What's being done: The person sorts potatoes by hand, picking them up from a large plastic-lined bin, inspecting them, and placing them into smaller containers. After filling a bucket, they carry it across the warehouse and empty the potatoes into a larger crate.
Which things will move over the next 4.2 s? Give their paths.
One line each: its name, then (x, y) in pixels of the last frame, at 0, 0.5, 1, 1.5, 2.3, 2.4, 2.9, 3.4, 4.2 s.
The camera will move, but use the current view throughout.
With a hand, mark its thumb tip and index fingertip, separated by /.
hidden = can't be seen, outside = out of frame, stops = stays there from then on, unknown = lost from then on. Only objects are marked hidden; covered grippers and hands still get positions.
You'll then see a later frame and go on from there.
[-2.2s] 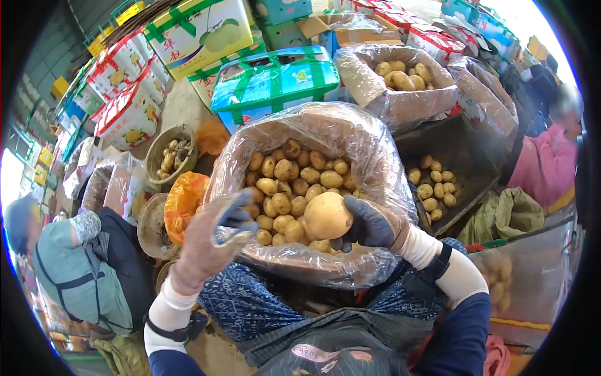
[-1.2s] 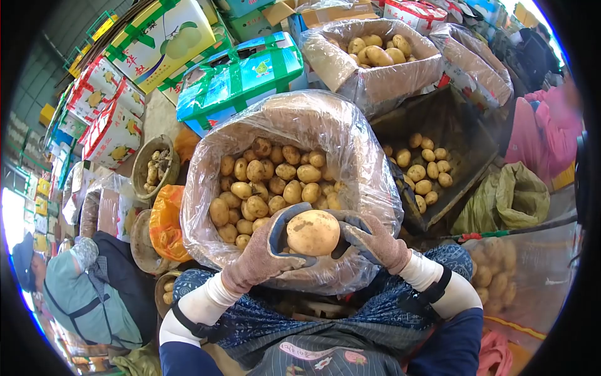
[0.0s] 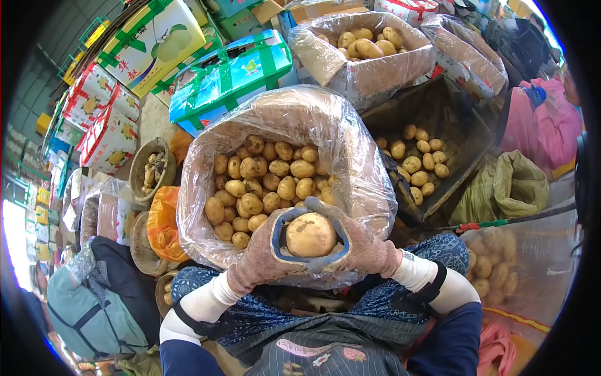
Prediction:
oval yellow potato with dirt patch: hidden hidden hidden hidden (251, 205) (258, 202) (302, 241) (308, 238) (314, 231)
left hand: (315, 264)/(301, 212) (317, 266)/(304, 214) (313, 265)/(302, 213) (315, 255)/(309, 219) (254, 200)/(247, 206) (261, 202)/(256, 202) (301, 264)/(293, 220) (311, 266)/(301, 215) (307, 261)/(294, 212)
right hand: (313, 267)/(312, 203) (313, 269)/(313, 203) (321, 271)/(323, 201) (322, 262)/(326, 211) (384, 178)/(385, 160) (372, 186)/(371, 168) (332, 232)/(319, 225) (326, 257)/(317, 219) (335, 239)/(315, 217)

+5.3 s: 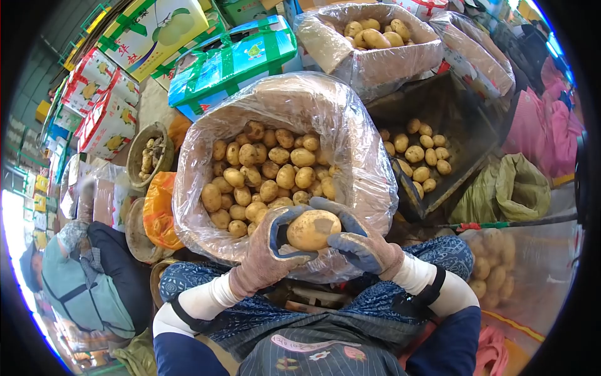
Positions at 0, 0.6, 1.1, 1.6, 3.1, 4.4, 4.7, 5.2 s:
oval yellow potato with dirt patch: (314, 229) (314, 244) (427, 154) hidden hidden hidden hidden hidden
oval speckled potato: hidden hidden hidden (301, 159) (318, 218) (362, 211) hidden hidden
left hand: (315, 258)/(297, 212) (320, 267)/(303, 231) (317, 167)/(302, 153) (307, 174)/(297, 146) (312, 247)/(305, 191) (315, 250)/(321, 218) (311, 287)/(323, 257) (292, 241)/(299, 223)
right hand: (330, 241)/(317, 203) (317, 235)/(312, 219) (434, 155)/(426, 151) (404, 160)/(399, 152) (333, 249)/(337, 195) (354, 244)/(375, 179) unknown

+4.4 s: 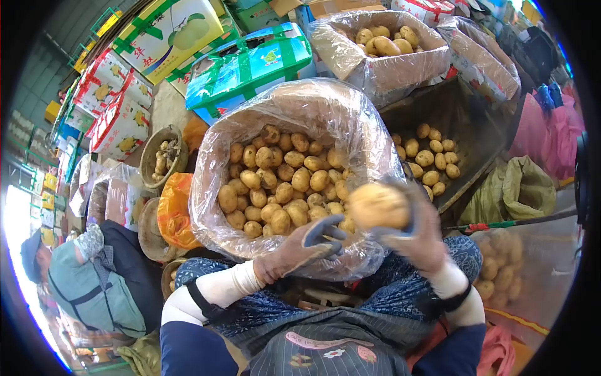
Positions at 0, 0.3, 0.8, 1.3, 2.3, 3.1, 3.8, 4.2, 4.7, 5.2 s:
round dirt-speckled potato: hidden hidden hidden hidden (301, 209) (222, 234) (207, 227) (209, 219) (200, 226) (147, 213)
dark blemished potato: hidden hidden hidden hidden hidden hidden (253, 181) (247, 218) (236, 226) (167, 213)
left hand: (334, 246)/(338, 217) (328, 283)/(340, 254) (311, 238)/(316, 222) (266, 168)/(257, 143) (301, 228)/(298, 187) (230, 252)/(221, 220) (200, 238)/(218, 212) (176, 208)/(234, 195) (173, 216)/(225, 209) (129, 212)/(158, 198)

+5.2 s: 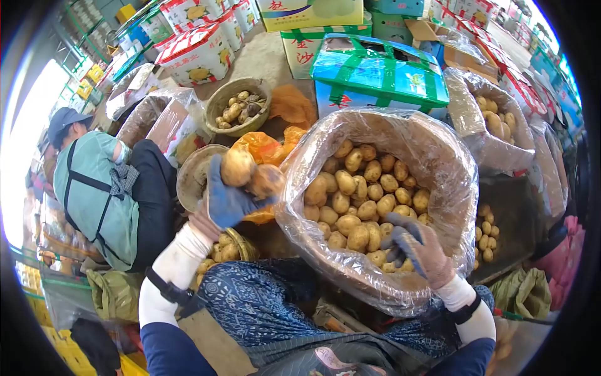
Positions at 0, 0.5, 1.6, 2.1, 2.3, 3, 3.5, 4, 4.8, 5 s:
round dirt-speckled potato: (237, 167) hidden (215, 227) (206, 240) (201, 243) (259, 306) (408, 310) (409, 299) (401, 305) (416, 299)
left hand: (212, 155)/(260, 157) (279, 171)/(263, 158) (191, 217)/(225, 219) (180, 238)/(214, 233) (179, 240)/(208, 235) (235, 335)/(248, 256) (396, 305)/(404, 279) (385, 291)/(391, 275) (403, 320)/(402, 283) (405, 315)/(416, 269)
right hand: (398, 232)/(390, 218) (421, 221)/(419, 215) (443, 238)/(438, 228) (437, 241)/(433, 230) (436, 242)/(433, 230) (435, 274)/(427, 256) (429, 308)/(397, 294) unknown

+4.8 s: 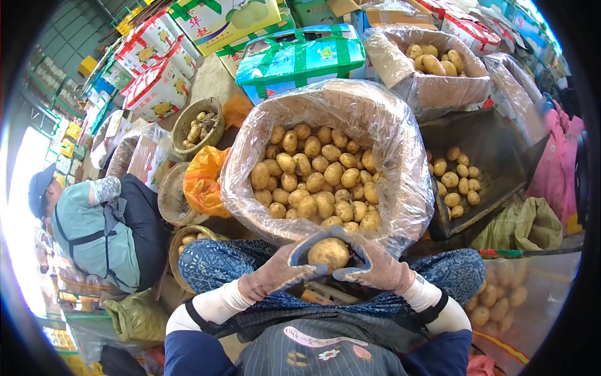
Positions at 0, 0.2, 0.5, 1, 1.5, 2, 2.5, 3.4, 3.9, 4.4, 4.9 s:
round dirt-speckled potato: (329, 255) (351, 248) (455, 177) hidden hidden hidden hidden hidden hidden hidden hidden
large oblong yellow potato: (260, 176) (260, 176) (269, 178) (287, 183) (342, 231) (354, 236) (344, 265) (326, 261) (331, 266) (163, 178) hidden
left hand: (327, 267)/(329, 234) (336, 264)/(342, 218) (273, 171)/(271, 162) (279, 194)/(286, 168) (333, 260)/(331, 204) (344, 265)/(340, 211) (336, 284)/(338, 247) (318, 287)/(321, 237) (323, 288)/(326, 241) (159, 182)/(164, 165) (222, 175)/(216, 164)
right hand: (335, 279)/(337, 231) (358, 261)/(353, 234) (463, 186)/(452, 179) (409, 201)/(402, 188) (375, 221)/(345, 245) (357, 264)/(369, 214) (346, 265)/(352, 248) (347, 282)/(344, 247) (340, 287)/(343, 244) (353, 253)/(347, 228) (388, 185)/(386, 162)

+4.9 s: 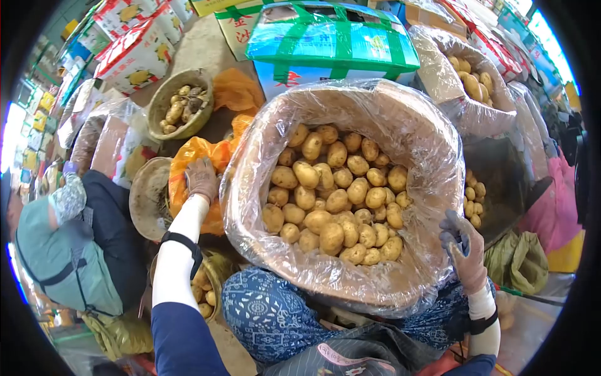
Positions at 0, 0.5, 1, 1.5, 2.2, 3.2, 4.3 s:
large round tan potato: hidden hidden hidden hidden (383, 280) (389, 271) (404, 279)
left hand: (214, 177)/(206, 162) (215, 173)/(208, 167) (273, 158)/(275, 140) (274, 230)/(283, 203) (384, 267)/(388, 251) (378, 255)/(393, 258) (395, 258)/(405, 271)
right hand: (447, 239)/(450, 213) (426, 239)/(428, 217) (429, 238)/(428, 215) (421, 289)/(424, 261) (421, 285)/(428, 262) (418, 275)/(420, 252) (421, 291)/(423, 272)

